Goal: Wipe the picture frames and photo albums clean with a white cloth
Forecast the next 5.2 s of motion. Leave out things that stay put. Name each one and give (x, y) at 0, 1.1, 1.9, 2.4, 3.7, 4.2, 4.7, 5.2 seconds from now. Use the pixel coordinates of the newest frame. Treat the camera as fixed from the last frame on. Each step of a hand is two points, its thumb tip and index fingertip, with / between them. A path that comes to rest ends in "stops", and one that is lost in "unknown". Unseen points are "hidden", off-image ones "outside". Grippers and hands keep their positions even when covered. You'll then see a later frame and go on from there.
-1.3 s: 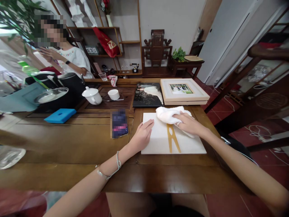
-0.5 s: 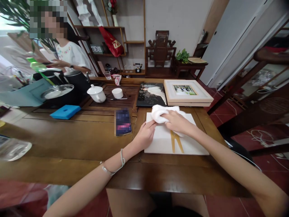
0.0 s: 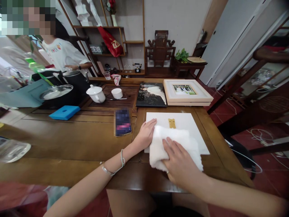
white cloth: (174, 149) (174, 129) (183, 128) (181, 122) (186, 130) (187, 120) (208, 154) (192, 122)
right hand: (165, 163)/(161, 156) (176, 145)/(168, 142) (189, 142)/(180, 139) (185, 134)/(178, 131) (193, 144)/(188, 143) (193, 132)/(183, 129) (220, 172)/(210, 174) (193, 135)/(185, 134)

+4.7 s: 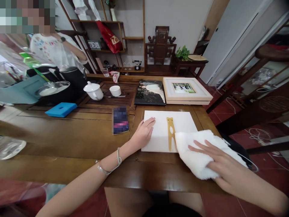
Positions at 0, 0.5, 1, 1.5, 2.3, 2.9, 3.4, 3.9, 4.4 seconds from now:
white cloth: (205, 154) (191, 121) (208, 152) (180, 119) (171, 117) (175, 119) (180, 134) (183, 153) (173, 118)
right hand: (217, 171)/(207, 174) (192, 134)/(183, 133) (214, 169)/(201, 168) (177, 120)/(171, 121) (166, 117)/(161, 118) (166, 130)/(161, 127) (176, 147)/(167, 144) (175, 168)/(171, 166) (171, 129)/(162, 124)

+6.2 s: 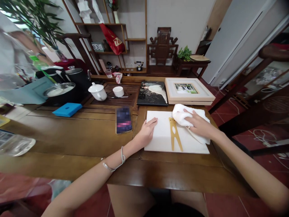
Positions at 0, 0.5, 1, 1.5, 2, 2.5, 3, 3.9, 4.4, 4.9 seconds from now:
white cloth: (191, 120) (207, 155) (190, 118) (207, 157) (182, 119) (194, 120) (162, 115) (173, 127) (181, 125) (184, 152)
right hand: (191, 127)/(180, 122) (220, 173)/(208, 175) (192, 125)/(182, 121) (218, 175)/(206, 175) (176, 119)/(170, 118) (189, 119)/(184, 118) (158, 114)/(154, 116) (166, 142)/(162, 140) (182, 137)/(173, 135) (181, 166)/(178, 168)

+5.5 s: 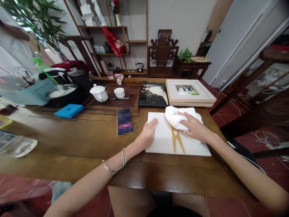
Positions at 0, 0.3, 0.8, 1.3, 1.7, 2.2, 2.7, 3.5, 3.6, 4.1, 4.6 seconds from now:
white cloth: (183, 120) (191, 145) (190, 121) (209, 161) (195, 123) (213, 158) (193, 123) (205, 134) (196, 126) (181, 121) (187, 124)
right hand: (185, 129)/(178, 127) (201, 164)/(192, 165) (193, 129)/(185, 126) (219, 180)/(209, 181) (197, 134)/(186, 130) (225, 177)/(210, 176) (196, 129)/(189, 130) (201, 133)/(199, 136) (191, 123)/(189, 126) (178, 123)/(171, 120) (181, 122)/(176, 121)

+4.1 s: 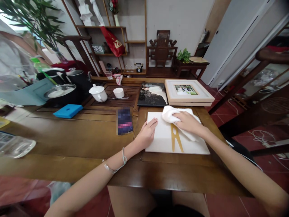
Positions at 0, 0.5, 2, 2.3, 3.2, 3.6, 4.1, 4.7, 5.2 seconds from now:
white cloth: (180, 120) (186, 123) (180, 122) (180, 133) (192, 142) (190, 130) (197, 140) (190, 117) (206, 157)
right hand: (178, 122)/(171, 120) (181, 121)/(175, 120) (181, 134)/(171, 131) (176, 148)/(170, 146) (199, 158)/(188, 156) (193, 138)/(184, 136) (204, 156)/(188, 152) (192, 127)/(181, 122) (213, 175)/(202, 175)

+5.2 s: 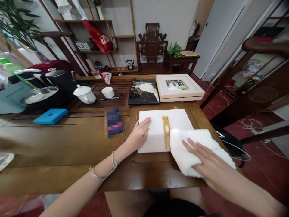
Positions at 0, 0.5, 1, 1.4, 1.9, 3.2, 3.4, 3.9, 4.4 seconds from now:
white cloth: (198, 152) (181, 113) (200, 150) (176, 119) (169, 117) (169, 115) (165, 139) (179, 113) (186, 146)
left hand: (147, 129)/(153, 122) (147, 129)/(153, 122) (147, 129)/(153, 122) (148, 129)/(153, 121) (147, 128)/(152, 121) (146, 126)/(152, 120) (145, 124)/(150, 118) (153, 134)/(154, 121) (153, 133)/(153, 121)
right hand: (205, 168)/(194, 170) (183, 123)/(171, 117) (213, 167)/(198, 168) (172, 120)/(164, 119) (169, 129)/(160, 125) (164, 125)/(156, 121) (158, 155)/(154, 154) (178, 125)/(168, 120) (190, 161)/(183, 163)

